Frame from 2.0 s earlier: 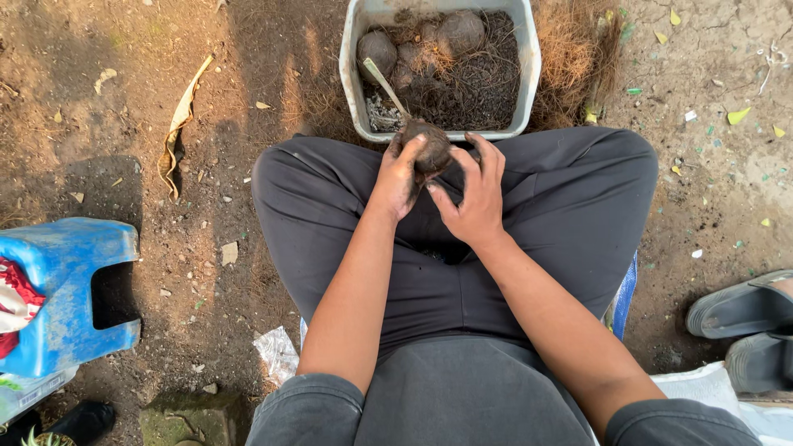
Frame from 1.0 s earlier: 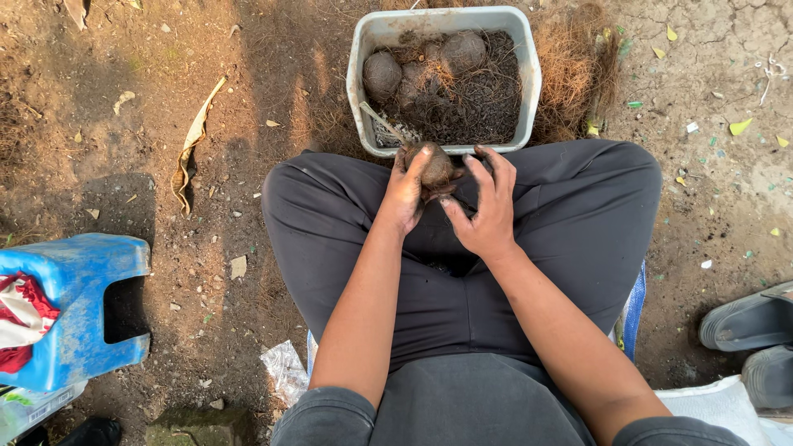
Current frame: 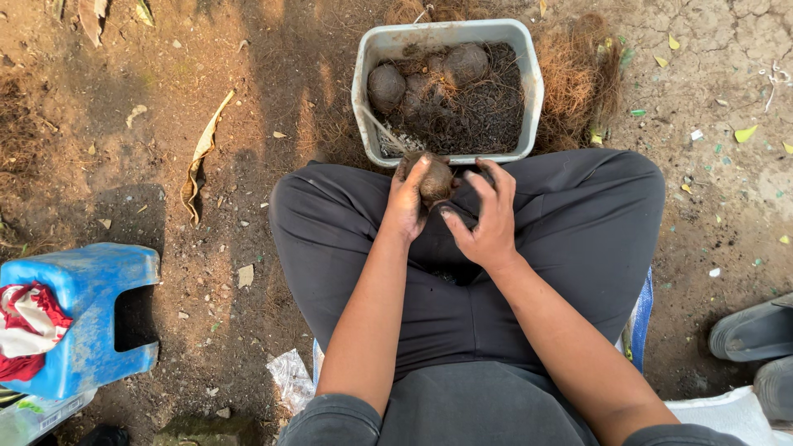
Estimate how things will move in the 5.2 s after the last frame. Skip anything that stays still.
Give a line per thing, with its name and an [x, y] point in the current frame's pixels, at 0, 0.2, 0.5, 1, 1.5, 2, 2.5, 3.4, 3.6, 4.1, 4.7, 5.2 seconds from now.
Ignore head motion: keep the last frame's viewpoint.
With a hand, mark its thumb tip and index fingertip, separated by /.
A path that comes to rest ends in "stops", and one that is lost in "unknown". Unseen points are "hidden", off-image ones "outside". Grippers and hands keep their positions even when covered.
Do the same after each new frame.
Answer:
soil ball with plant stem: [431, 177] [432, 176] [433, 178] [431, 178] [432, 179] [435, 175] [437, 178] [434, 172] [435, 167] [439, 160] [437, 168] [433, 169]
left hand: [423, 158]/[435, 157] [425, 160]/[432, 157] [426, 158]/[431, 154] [418, 157]/[427, 152] [421, 156]/[436, 156] [426, 158]/[434, 154] [429, 158]/[436, 154] [425, 154]/[418, 149] [421, 150]/[430, 140] [436, 153]/[422, 144] [433, 152]/[438, 140] [433, 153]/[436, 146]
right hand: [443, 209]/[468, 174] [444, 212]/[454, 182] [442, 211]/[464, 174] [440, 213]/[465, 172] [440, 218]/[454, 182] [443, 213]/[451, 181] [446, 212]/[458, 178] [450, 211]/[457, 186] [448, 208]/[452, 182] [448, 206]/[458, 172] [449, 204]/[458, 178] [444, 205]/[453, 176]

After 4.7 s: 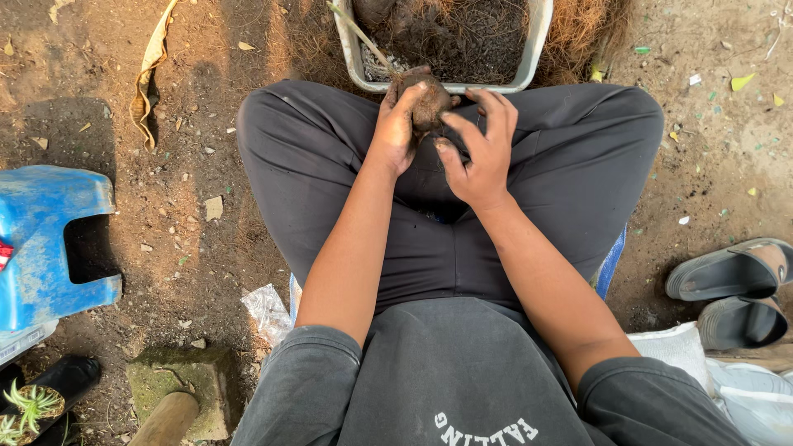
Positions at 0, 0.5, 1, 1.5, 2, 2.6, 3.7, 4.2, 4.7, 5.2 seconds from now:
soil ball with plant stem: [424, 102] [420, 102] [417, 108] [420, 99] [425, 96] [426, 100] [411, 102] [409, 106] [409, 109] [414, 111]
left hand: [421, 82]/[426, 69] [421, 84]/[424, 76] [403, 72]/[421, 67] [411, 86]/[420, 66] [420, 79]/[428, 77] [417, 79]/[426, 76] [419, 104]/[418, 69] [413, 105]/[413, 75] [406, 95]/[414, 76] [399, 89]/[416, 81]
right hand: [435, 141]/[447, 112] [430, 143]/[441, 110] [421, 148]/[433, 108] [426, 144]/[437, 110] [432, 141]/[440, 111] [431, 140]/[456, 104] [425, 142]/[437, 109] [422, 139]/[432, 113] stops

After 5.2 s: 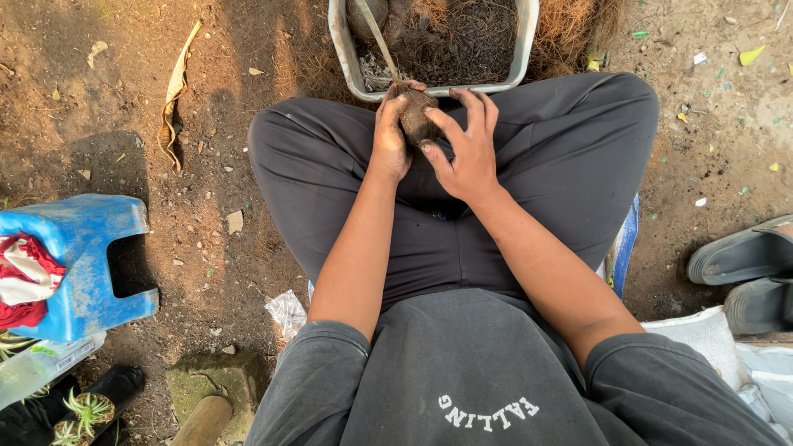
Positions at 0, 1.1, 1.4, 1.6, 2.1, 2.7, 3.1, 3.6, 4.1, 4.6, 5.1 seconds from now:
left hand: [401, 96]/[417, 86] [407, 89]/[430, 91] [409, 88]/[433, 93] [397, 86]/[429, 92] [379, 83]/[422, 90] [370, 82]/[416, 81] [391, 81]/[416, 80] [392, 82]/[421, 79] [399, 89]/[410, 76] [415, 88]/[435, 72] [406, 84]/[429, 76]
right hand: [422, 145]/[431, 112] [424, 144]/[441, 102] [424, 143]/[429, 109] [426, 146]/[445, 94] [420, 149]/[450, 93] [417, 146]/[443, 94] [415, 144]/[426, 98] [418, 145]/[436, 94] [426, 137]/[450, 87] [427, 133]/[431, 94] [432, 143]/[450, 87]

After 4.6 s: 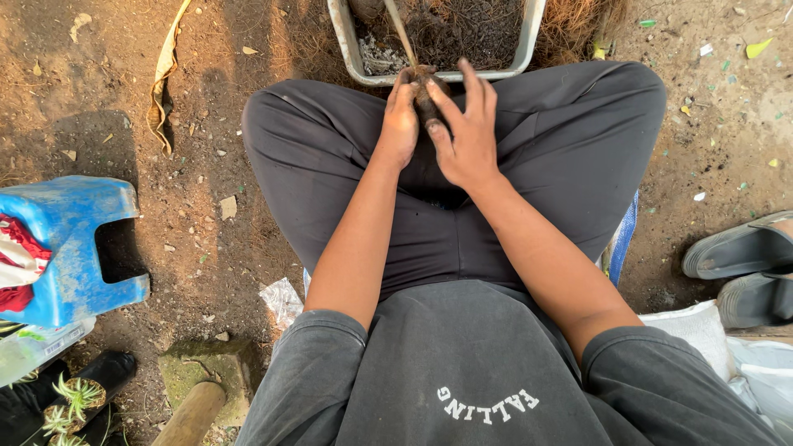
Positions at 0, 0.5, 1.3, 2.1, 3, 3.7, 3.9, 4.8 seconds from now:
soil ball with plant stem: [429, 100] [429, 100] [426, 99] [414, 104] [425, 119] stops
left hand: [415, 73]/[437, 57] [406, 69]/[430, 61] [396, 65]/[432, 64] [370, 67]/[421, 71] [398, 80]/[426, 92] [391, 91]/[437, 100] [394, 90]/[441, 94] [394, 90]/[457, 92]
right hand: [427, 120]/[432, 80] [432, 131]/[452, 73] [426, 124]/[443, 75] [408, 142]/[426, 84] [406, 137]/[417, 100] [416, 140]/[415, 112] [416, 140]/[422, 101] [413, 133]/[413, 108]

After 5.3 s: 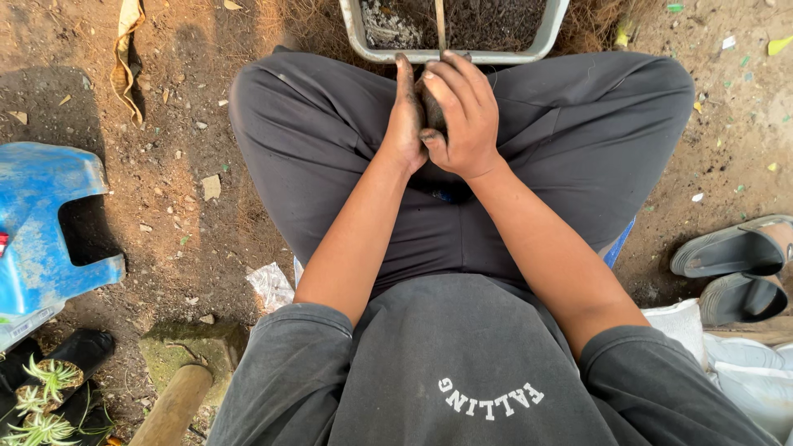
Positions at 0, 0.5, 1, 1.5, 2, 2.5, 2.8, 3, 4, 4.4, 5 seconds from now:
soil ball with plant stem: [431, 102] [388, 34] [392, 53] [401, 62] [416, 65] [399, 59] [408, 58] [408, 57] [406, 64] [402, 61] [399, 65]
clump of wet soil and fibre: hidden hidden hidden [452, 15] [460, 27] [457, 35] [443, 37] [449, 36] [450, 42] [474, 26] [538, 18]
left hand: [398, 63]/[455, 69] outside [355, 11]/[377, 10] [397, 20]/[388, 27] [438, 46]/[432, 20] [416, 37]/[406, 17] [418, 33]/[412, 5] [423, 35]/[414, 6] [428, 44]/[417, 16] [421, 41]/[412, 15] [410, 40]/[383, 14]
right hand: [422, 130]/[427, 71] [470, 24]/outside [447, 35]/[445, 3] [451, 22]/[457, 7] [462, 34]/[469, 15] [459, 35]/[458, 12] [460, 28]/[449, 14] [459, 37]/[455, 6] [456, 55]/[460, 23] [486, 40]/outside outside

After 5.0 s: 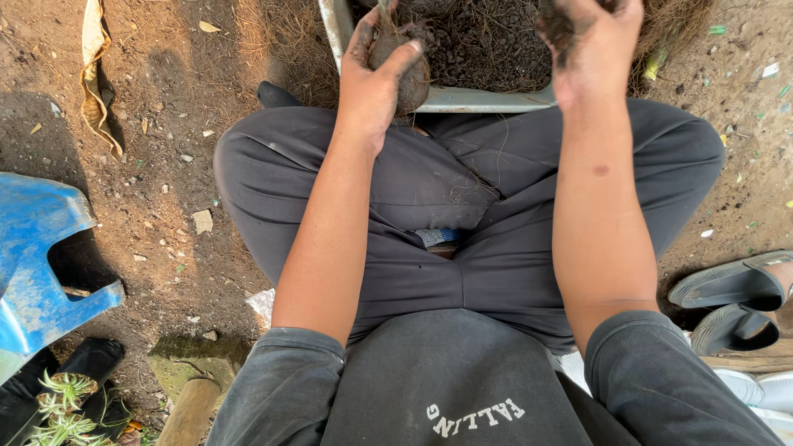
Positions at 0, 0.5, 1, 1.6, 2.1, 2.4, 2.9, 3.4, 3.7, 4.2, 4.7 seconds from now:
soil ball with plant stem: [401, 72] [407, 74] [406, 60] [402, 49] [401, 44] [412, 43] [405, 37] [415, 44] stops
clump of wet soil and fibre: [560, 24] [471, 24] [424, 47] hidden hidden hidden hidden hidden hidden hidden hidden
left hand: [414, 48]/[384, 10] [413, 55]/[400, 19] [394, 35]/[380, 11] [407, 46]/outside [410, 60]/outside [419, 73]/outside [419, 64]/[367, 1] [427, 81]/outside [429, 69]/[388, 3] [431, 76]/[393, 1] [436, 78]/[396, 6]
right hand: outside [468, 37]/[479, 4] [426, 75]/[435, 40] [436, 69]/[447, 51] [440, 81]/[448, 47] [453, 72]/[467, 34] [450, 71]/[451, 60] [446, 71]/[460, 30] [484, 34]/[470, 22] [461, 56]/[479, 3] [463, 48]/[468, 12]

